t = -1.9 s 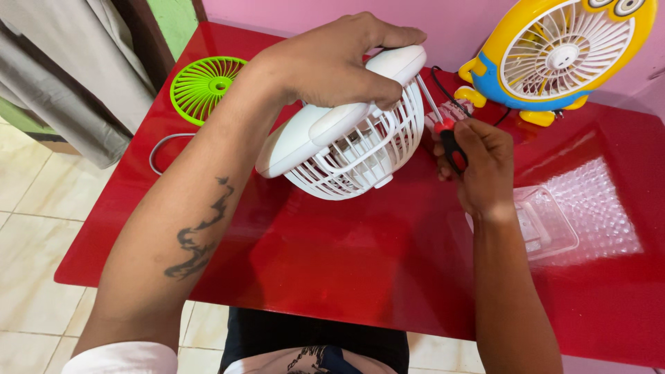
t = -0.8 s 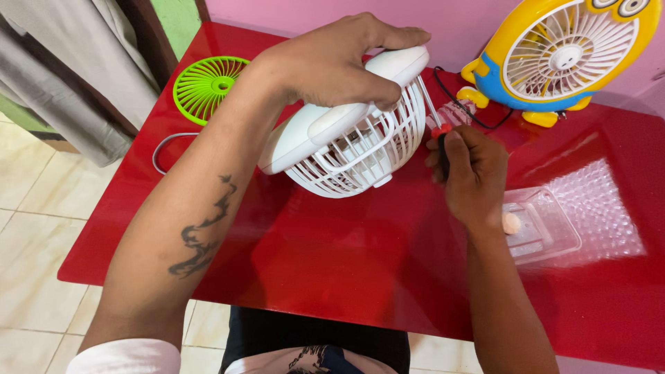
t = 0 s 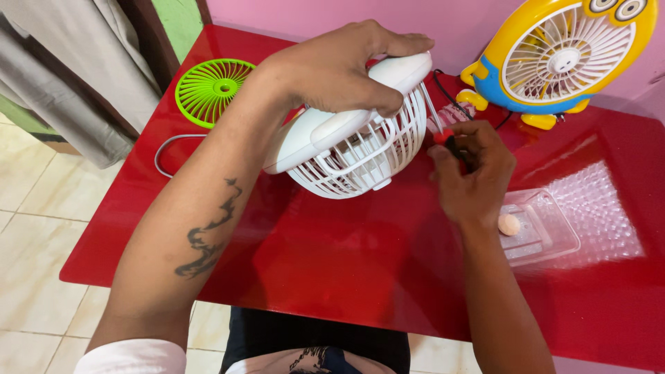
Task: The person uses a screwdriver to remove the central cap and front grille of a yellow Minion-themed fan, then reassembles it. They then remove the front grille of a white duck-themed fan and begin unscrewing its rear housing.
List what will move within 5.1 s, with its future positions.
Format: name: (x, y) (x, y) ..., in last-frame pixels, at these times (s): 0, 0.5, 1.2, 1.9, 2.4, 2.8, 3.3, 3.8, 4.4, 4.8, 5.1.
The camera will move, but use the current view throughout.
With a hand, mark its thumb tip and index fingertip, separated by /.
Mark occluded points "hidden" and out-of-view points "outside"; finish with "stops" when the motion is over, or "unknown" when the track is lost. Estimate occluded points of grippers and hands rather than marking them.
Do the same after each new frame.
red and black screwdriver: (444, 136) (443, 131) (445, 132) (443, 131) (444, 131) (448, 130) (447, 128) (446, 130) (448, 133) (446, 144) (438, 163)
left hand: (390, 106)/(433, 43) (387, 99)/(425, 37) (387, 103)/(427, 38) (392, 100)/(429, 39) (389, 99)/(429, 36) (392, 100)/(430, 37) (391, 96)/(429, 33) (392, 101)/(428, 36) (397, 99)/(430, 39) (395, 93)/(430, 38) (398, 88)/(423, 35)
right hand: (440, 149)/(447, 140) (435, 141)/(444, 137) (432, 137)/(452, 138) (429, 137)/(450, 139) (444, 140)/(433, 138) (438, 137)/(457, 128) (439, 137)/(457, 134) (443, 137)/(446, 133) (456, 138)/(455, 129) (440, 154)/(453, 128) (412, 159)/(431, 141)

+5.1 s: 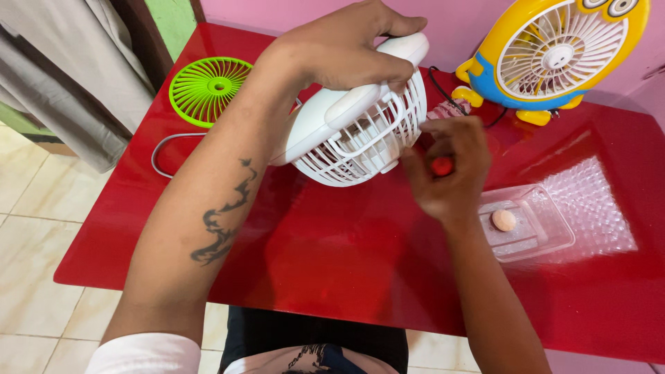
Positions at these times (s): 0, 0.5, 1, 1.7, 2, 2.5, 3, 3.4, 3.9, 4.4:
white duck-themed fan: (352, 115) (361, 117) (402, 105) (372, 98) (370, 112) (365, 115) (376, 120) (371, 117) (364, 111) (364, 111)
red and black screwdriver: (434, 158) (408, 172) (480, 134) (463, 161) (441, 163) (393, 111) (360, 111) (363, 109) (350, 123) (345, 119)
left hand: (394, 83)/(418, 30) (421, 73)/(422, 24) (355, 124)/(360, 89) (313, 56)/(330, 72) (309, 80)/(306, 100) (306, 99)/(300, 109) (321, 112)/(308, 117) (324, 123)/(317, 100) (343, 150)/(348, 143) (343, 146)/(343, 133)
right hand: (408, 154)/(427, 136) (361, 180)/(419, 126) (467, 118)/(475, 126) (454, 146)/(471, 164) (437, 201)/(434, 162) (389, 121)/(414, 89) (350, 109)/(367, 92) (352, 108)/(365, 93) (333, 144)/(340, 105) (344, 132)/(351, 112)

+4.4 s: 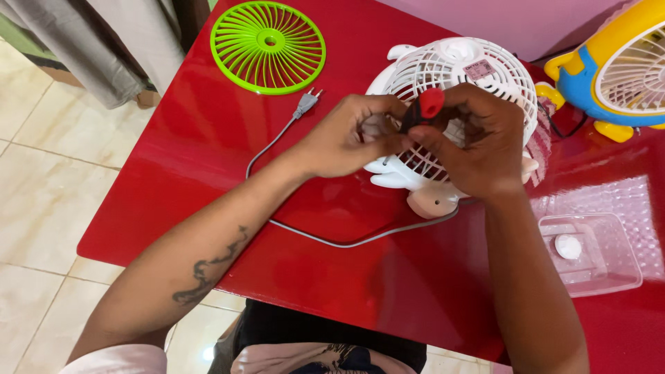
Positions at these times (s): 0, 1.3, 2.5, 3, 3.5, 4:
red and black screwdriver: (416, 118) (485, 168) (479, 176) (479, 175) (481, 172) (479, 179)
left hand: (406, 149)/(408, 133) (461, 192)/(481, 169) (461, 198)/(457, 184) (465, 198)/(472, 189) (469, 201)/(472, 172) (473, 203)/(457, 182)
right hand: (411, 133)/(425, 111) (496, 169)/(506, 142) (480, 201)/(525, 151) (479, 191)/(491, 153) (473, 186)/(513, 150) (467, 197)/(527, 158)

